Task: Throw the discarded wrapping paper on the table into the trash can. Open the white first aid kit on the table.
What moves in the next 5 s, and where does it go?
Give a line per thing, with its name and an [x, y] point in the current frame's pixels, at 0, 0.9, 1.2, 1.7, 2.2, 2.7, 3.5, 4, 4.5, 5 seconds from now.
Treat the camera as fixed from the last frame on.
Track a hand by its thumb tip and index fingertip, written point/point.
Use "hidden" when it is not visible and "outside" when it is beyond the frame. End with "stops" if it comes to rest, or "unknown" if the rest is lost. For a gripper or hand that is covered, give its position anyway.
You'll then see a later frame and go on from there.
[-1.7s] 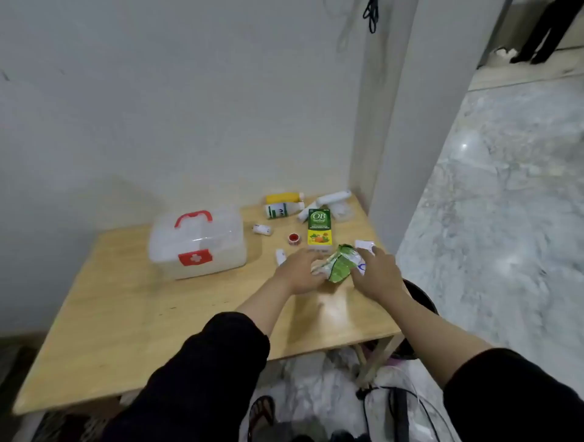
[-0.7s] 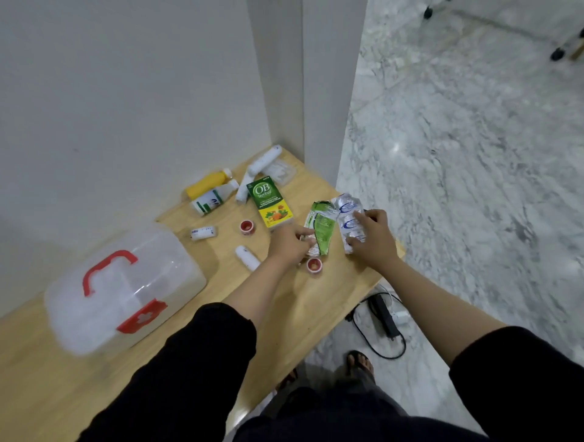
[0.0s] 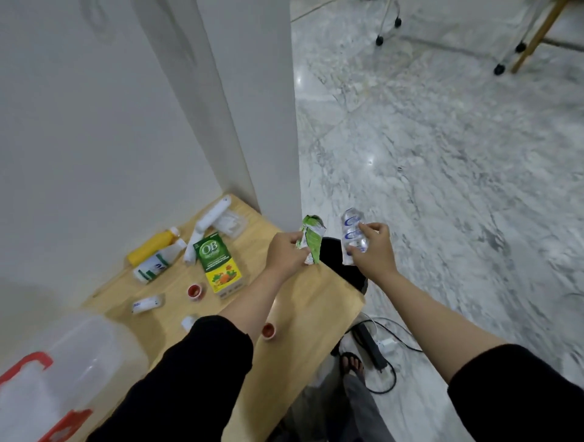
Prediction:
white and blue foil wrapper: [353, 234] [333, 264] [333, 264] hidden hidden hidden hidden hidden hidden hidden
white first aid kit with clear lid and red handle: [59, 383] [59, 383] [59, 383] [59, 383] [59, 383] [76, 372] [73, 374] [65, 378] [54, 384] [43, 378]
left hand: [308, 250]/[307, 237] [338, 230]/[323, 226] [332, 208]/[315, 203] [222, 218]/[203, 199] outside outside outside outside outside outside
right hand: [350, 249]/[360, 227] [352, 241]/[354, 232] [344, 217]/[346, 207] [241, 223]/[243, 201] [43, 377]/[37, 339] [77, 432]/[33, 405] [77, 432]/[37, 411] [62, 406]/[48, 369] [27, 393]/[26, 356] outside

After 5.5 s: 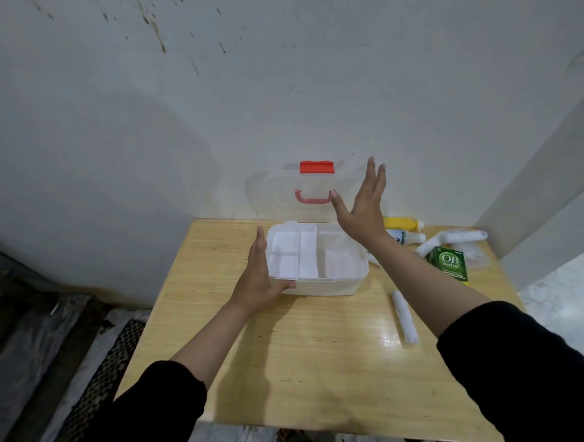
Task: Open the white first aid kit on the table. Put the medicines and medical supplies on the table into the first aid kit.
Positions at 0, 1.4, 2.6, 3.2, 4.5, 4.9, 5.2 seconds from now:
green and yellow medicine box: [450, 267] [453, 267] [330, 251] [332, 260] [322, 259] stops
left hand: [296, 282]/[259, 227] [302, 275]/[272, 238] [301, 274]/[274, 242] stops
right hand: [333, 191]/[371, 160] [440, 279]/[451, 264] [332, 257]/[326, 243] [342, 246]/[346, 233] [434, 250]/[436, 240] [451, 262]/[462, 254] [454, 264]/[462, 257]

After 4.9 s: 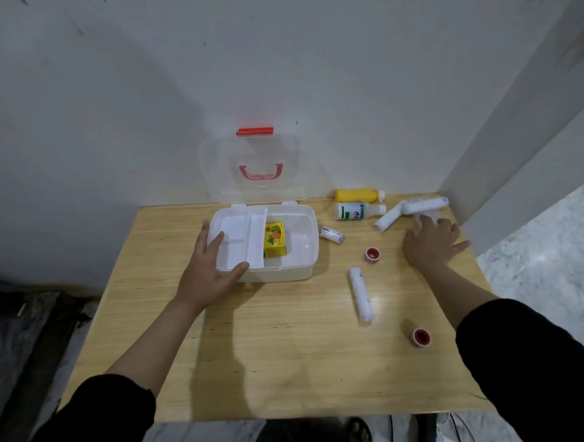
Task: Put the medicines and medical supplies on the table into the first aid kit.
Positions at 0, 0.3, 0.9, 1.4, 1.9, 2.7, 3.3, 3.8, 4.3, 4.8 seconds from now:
clear packet of cotton swabs: [427, 220] [422, 229] [387, 229] [285, 234] [277, 233] [271, 229] stops
white wrapped gauze roll: [390, 217] [390, 217] [390, 217] [390, 217] [390, 217] [390, 217] [390, 217] [392, 213] [421, 216] [421, 208]
white wrapped gauze roll: [425, 205] [425, 205] [425, 205] [425, 205] [425, 205] [425, 205] [425, 205] [425, 205] [436, 217] [431, 209]
right hand: [412, 232]/[423, 223] [413, 234]/[422, 226] [393, 236]/[399, 225] [298, 239]/[296, 223] [289, 241]/[280, 223] [276, 237]/[278, 216] [372, 224]/[368, 211] [379, 220]/[383, 220] [424, 220]/[435, 220] [416, 220]/[427, 208]

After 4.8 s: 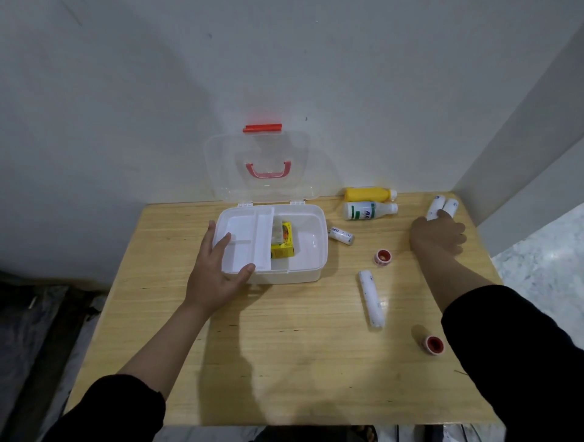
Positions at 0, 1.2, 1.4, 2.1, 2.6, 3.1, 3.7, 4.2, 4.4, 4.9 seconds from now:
white wrapped gauze roll: [435, 209] [292, 226] [289, 224] [301, 223] [300, 222] [297, 234] stops
white wrapped gauze roll: [448, 211] [290, 245] [284, 240] [288, 239] stops
white wrapped gauze roll: [371, 298] [371, 298] [371, 298] [371, 298] [371, 298] [371, 298] [371, 298] [368, 276] [321, 249] [262, 243]
left hand: [253, 265]/[231, 232] [253, 265]/[230, 234] [254, 265]/[229, 233] [255, 264]/[230, 233] [255, 266]/[231, 234] [252, 266]/[230, 234] [254, 265]/[231, 235] [252, 266]/[232, 235] [252, 264]/[227, 229] [249, 268]/[217, 225]
right hand: [430, 221]/[442, 209] [313, 224]/[320, 211] [310, 224]/[313, 214] [312, 215]/[311, 194] [309, 213]/[307, 194] [308, 224]/[307, 211] [354, 235]/[356, 226] [362, 278]/[372, 265] [320, 241]/[332, 227] [255, 226]/[269, 217]

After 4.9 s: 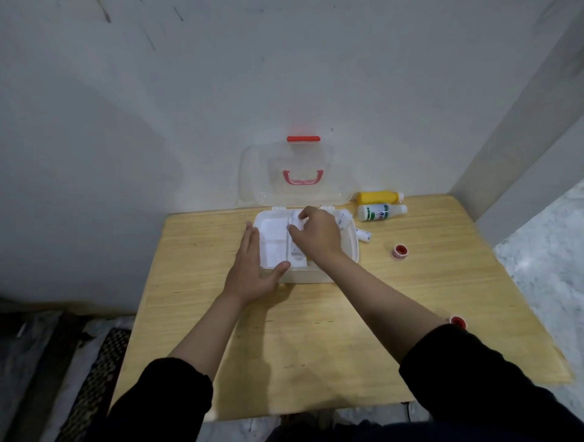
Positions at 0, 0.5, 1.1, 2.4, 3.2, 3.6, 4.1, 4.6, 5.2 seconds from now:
white bottle with green label: [381, 211] [381, 211] [378, 207] [319, 243] [313, 250] stops
yellow bottle with white cap: [379, 197] [379, 197] [379, 197] [379, 197] [379, 197] [379, 197] [376, 194] [368, 196] [393, 176]
right hand: [290, 223]/[301, 217] [311, 220]/[314, 217] [379, 201]/[404, 206] [317, 253]/[316, 229] [352, 203]/[353, 196] [391, 191]/[406, 196] [379, 192]/[387, 201] [380, 194]/[386, 195] [410, 169]/[416, 161]

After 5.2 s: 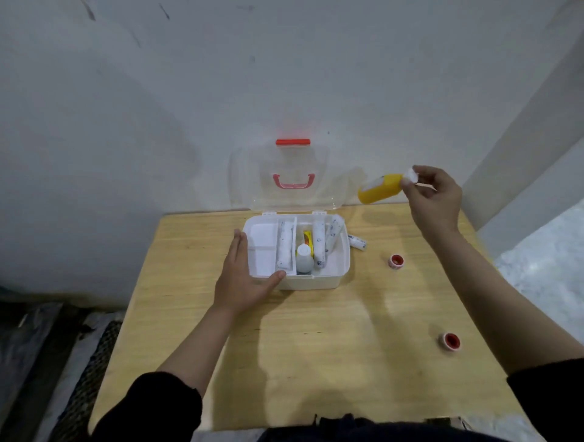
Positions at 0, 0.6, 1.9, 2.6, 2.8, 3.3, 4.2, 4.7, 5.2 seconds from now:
yellow bottle with white cap: [386, 187] [321, 264] [326, 262] stops
red and white tape roll: [450, 342] hidden [409, 268] [388, 236] [338, 209] [262, 215] [265, 237] stops
red and white tape roll: [396, 262] [396, 262] [396, 262] [381, 240] [331, 213] [261, 223] [256, 226] stops
right hand: [407, 177]/[413, 169] [327, 257]/[324, 246] [400, 270]/[409, 262] [377, 238]/[384, 228] [325, 215]/[332, 202] [263, 226]/[255, 215] [265, 239]/[261, 226] [261, 238]/[260, 229] [262, 233]/[265, 222]

